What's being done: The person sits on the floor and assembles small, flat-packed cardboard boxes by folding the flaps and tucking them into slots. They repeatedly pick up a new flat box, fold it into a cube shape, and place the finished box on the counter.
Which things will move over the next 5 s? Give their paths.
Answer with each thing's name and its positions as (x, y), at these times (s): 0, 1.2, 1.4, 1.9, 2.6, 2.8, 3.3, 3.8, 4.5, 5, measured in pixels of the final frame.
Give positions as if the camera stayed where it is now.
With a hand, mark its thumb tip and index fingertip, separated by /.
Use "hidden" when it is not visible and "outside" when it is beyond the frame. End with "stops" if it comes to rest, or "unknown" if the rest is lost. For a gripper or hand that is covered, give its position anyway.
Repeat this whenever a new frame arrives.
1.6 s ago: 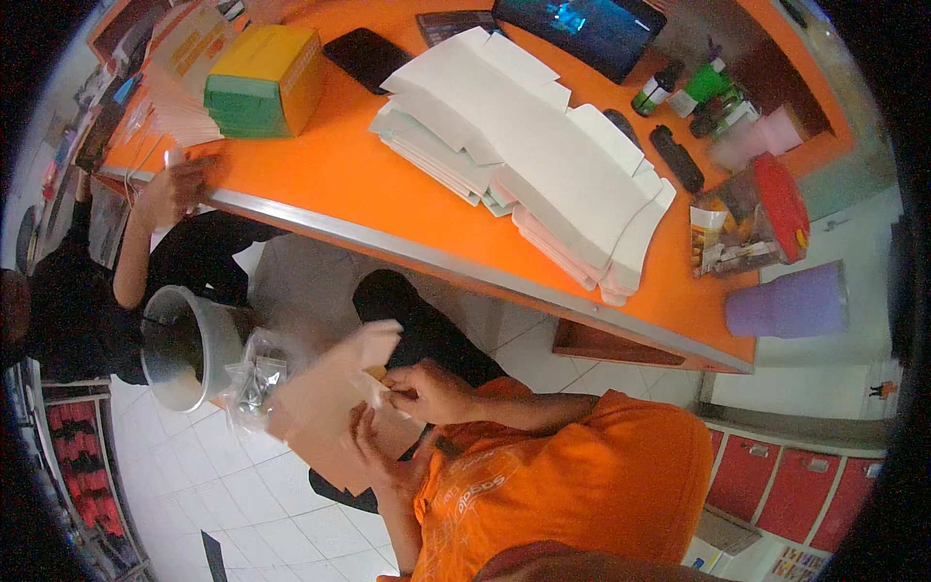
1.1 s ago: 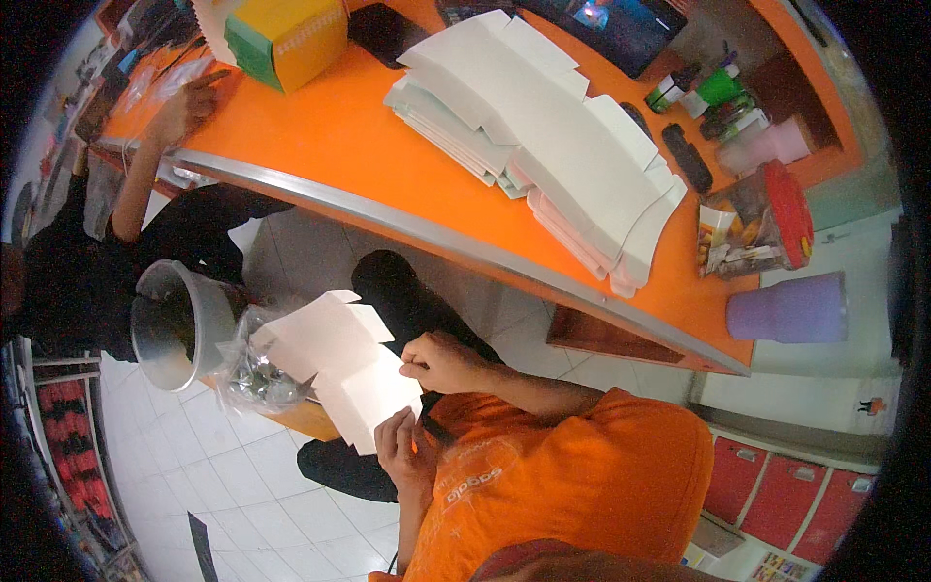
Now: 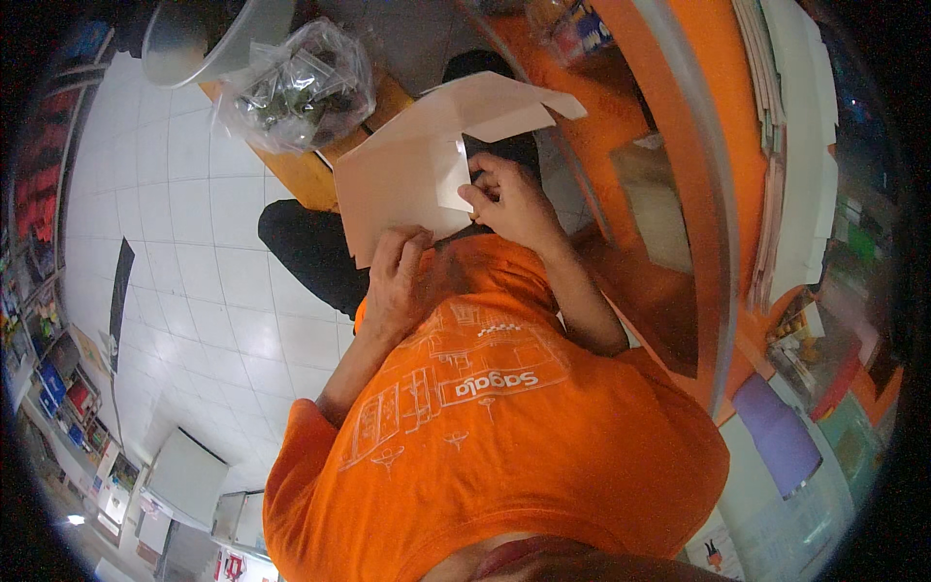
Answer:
printed cardboard food box: (422, 167) (383, 183) (378, 181) (366, 181) (359, 187) (349, 183) (365, 147) (355, 121) (318, 150) (348, 152)
left hand: (444, 259)/(431, 236) (424, 215)/(425, 220) (427, 222)/(431, 229) (398, 229)/(405, 212) (419, 219)/(417, 191) (435, 217)/(411, 179) (324, 186)/(319, 152) (299, 177)/(298, 149) (349, 184)/(342, 168) (391, 186)/(382, 172)
right hand: (462, 187)/(468, 177) (446, 203)/(445, 189) (443, 212)/(444, 200) (416, 226)/(418, 223) (408, 182)/(442, 178) (383, 189)/(412, 154) (416, 205)/(404, 179) (391, 177)/(372, 143) (427, 197)/(413, 174) (427, 198)/(431, 185)

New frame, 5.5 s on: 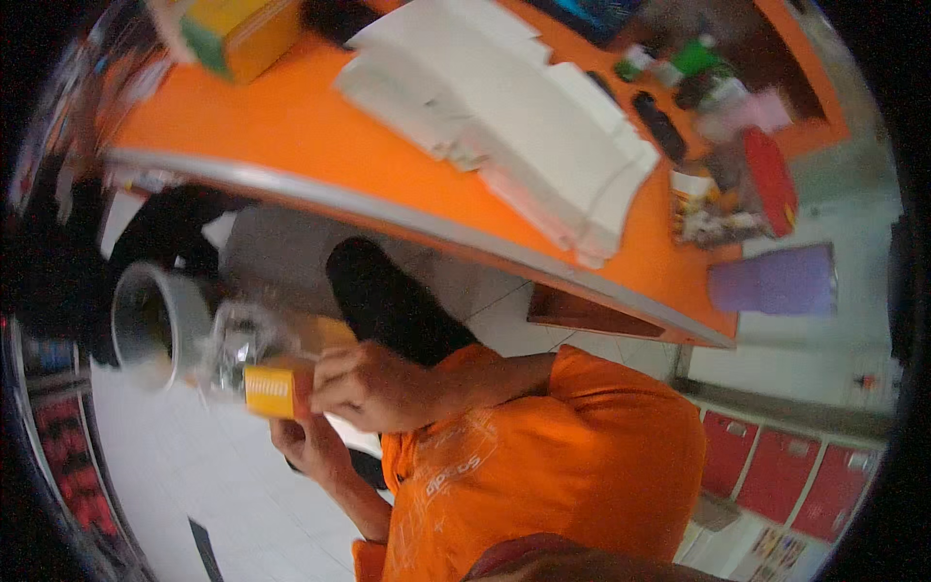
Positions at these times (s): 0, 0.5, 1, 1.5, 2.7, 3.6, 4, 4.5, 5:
printed cardboard food box: (285, 393) (278, 387) (281, 410) (282, 412) (277, 406) (321, 397) (328, 385) (340, 437) (347, 425)
left hand: (305, 403)/(286, 382) (302, 391)/(299, 375) (340, 386)/(300, 385) (314, 396)/(298, 391) (309, 408)/(293, 399) (393, 425)/(345, 408) (405, 427)/(393, 421) (401, 435)/(401, 438) (408, 444)/(414, 450)
right hand: (325, 411)/(320, 409) (309, 413)/(321, 387) (316, 379)/(306, 362) (322, 387)/(303, 371) (331, 440)/(325, 423) (363, 408)/(367, 398) (380, 386)/(383, 378) (408, 412)/(407, 408) (420, 432)/(407, 429)

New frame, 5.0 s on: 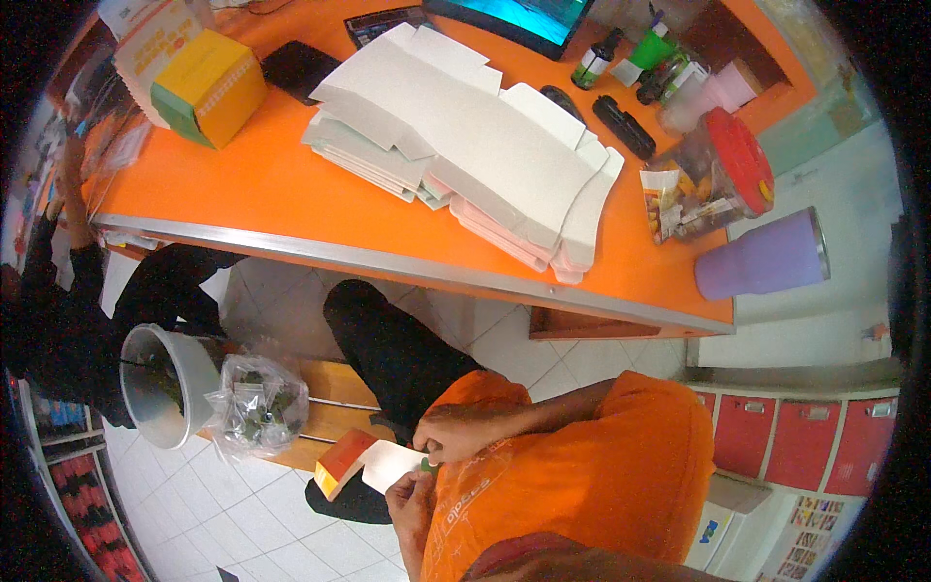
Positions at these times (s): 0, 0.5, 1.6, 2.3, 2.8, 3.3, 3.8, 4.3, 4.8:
printed cardboard food box: (364, 461) (358, 457) (351, 457) (332, 440) (337, 432) (352, 450) (344, 441) (336, 447) (332, 455)
left hand: (425, 473)/(432, 478) (414, 463)/(422, 465) (417, 461)/(411, 456) (400, 456)/(389, 448) (313, 452)/(306, 435) (308, 457)/(315, 447) (324, 445)/(320, 443) (332, 440)/(327, 439) (334, 444)/(329, 439)
right hand: (435, 460)/(422, 458) (417, 456)/(413, 451) (414, 458)/(415, 453) (391, 463)/(406, 436) (374, 462)/(349, 439) (356, 437)/(336, 430) (354, 417)/(351, 412) (343, 427)/(338, 416) (352, 449)/(343, 445)

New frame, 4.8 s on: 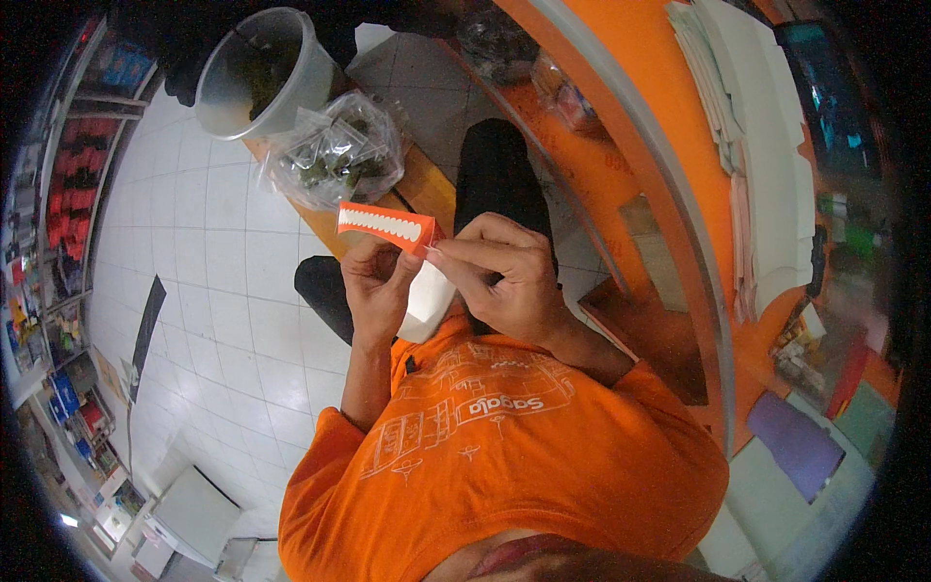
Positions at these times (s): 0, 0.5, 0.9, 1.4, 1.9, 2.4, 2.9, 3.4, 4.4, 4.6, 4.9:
printed cardboard food box: (410, 255) (410, 240) (435, 266) (439, 316) (434, 319) (421, 294) (423, 274) (451, 286) (446, 283) (409, 225) (481, 129)
left hand: (417, 245)/(413, 236) (404, 236)/(398, 221) (364, 294)/(357, 263) (386, 254)/(384, 247) (354, 243)/(372, 251) (366, 257)/(372, 257) (394, 276)/(383, 263) (426, 296)/(411, 270) (402, 264)/(395, 245) (364, 230)/(357, 209) (412, 142)/(405, 100)
right hand: (443, 265)/(439, 254) (415, 261)/(420, 217) (446, 226)/(432, 184) (444, 246)/(430, 236) (419, 236)/(416, 226) (436, 225)/(429, 226) (452, 256)/(449, 244) (462, 286)/(458, 253) (457, 250)/(471, 240) (475, 218)/(459, 124) (471, 217)/(467, 138)

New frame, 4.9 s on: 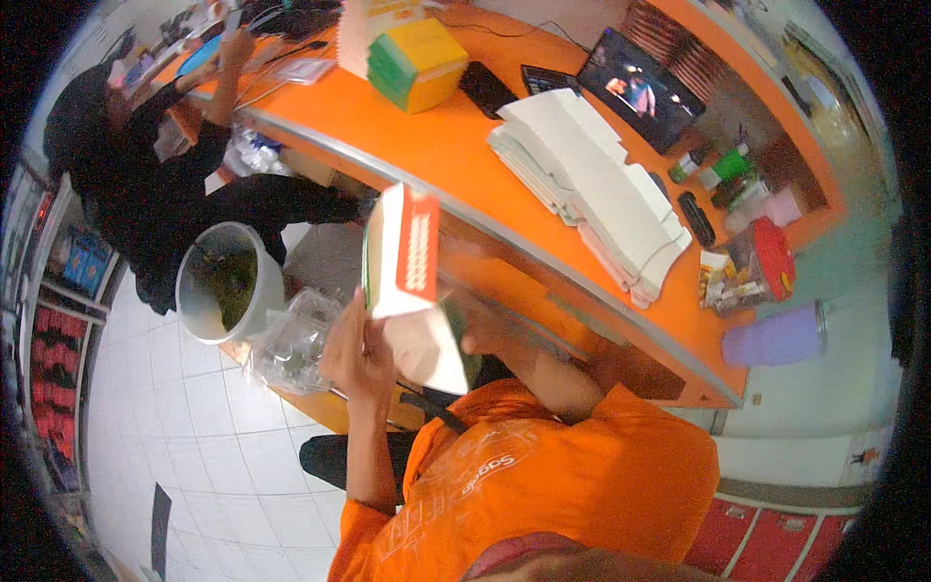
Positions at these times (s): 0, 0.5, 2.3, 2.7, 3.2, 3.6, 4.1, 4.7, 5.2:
printed cardboard food box: (410, 291) (405, 10) (415, 38) (426, 39) stops
printed cardboard food box: (604, 178) (604, 178) (604, 178) (604, 178) (612, 178) (599, 177) (532, 160) (380, 368) (375, 356)
left hand: (370, 316)/(357, 289) (410, 322)/(361, 274) (324, 443)/(306, 443) (313, 444)/(303, 453) (309, 441)/(306, 452) (306, 438)/(305, 450) (243, 408)/(236, 402) (376, 382)/(371, 384) (345, 376)/(338, 373)
right hand: (428, 354)/(403, 300) (411, 23)/outside (416, 68)/(434, 50) (559, 175)/(593, 165) (516, 148)/(546, 130) (558, 116)/(563, 113) (421, 287)/(428, 259) (420, 444)/(416, 441) (399, 400)/(387, 371)

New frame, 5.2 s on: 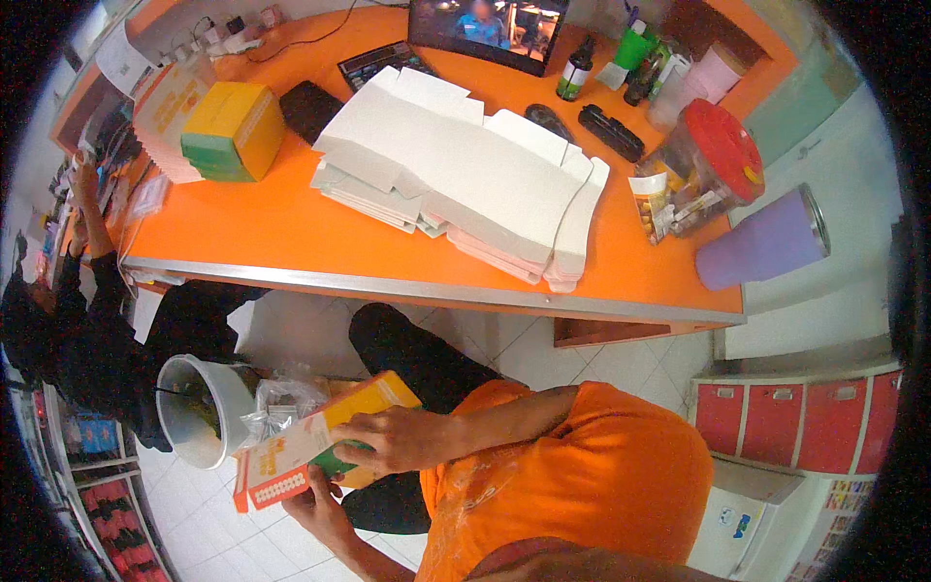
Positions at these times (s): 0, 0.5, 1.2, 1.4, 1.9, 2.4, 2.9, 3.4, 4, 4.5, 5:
printed cardboard food box: (323, 441) (309, 465) (329, 482) (320, 472) (320, 479) (341, 494) (312, 460) (332, 434) (330, 416) (353, 479) (335, 465)
left hand: (312, 463)/(308, 460) (329, 443)/(318, 442) (362, 459)/(349, 460) (358, 460)/(346, 461) (351, 463)/(339, 465) (349, 463)/(336, 465) (346, 461)/(335, 461) (418, 455)/(366, 434) (399, 442)/(392, 439) (385, 451)/(383, 450) (376, 443)/(382, 446)
right hand: (365, 468)/(339, 450) (347, 425)/(338, 414) (364, 449)/(357, 440) (367, 450)/(360, 442) (367, 456)/(363, 447) (372, 457)/(369, 450) (364, 466)/(372, 437) (374, 435)/(353, 406) (370, 404)/(374, 400) (381, 429)/(369, 419) (385, 441)/(383, 434)

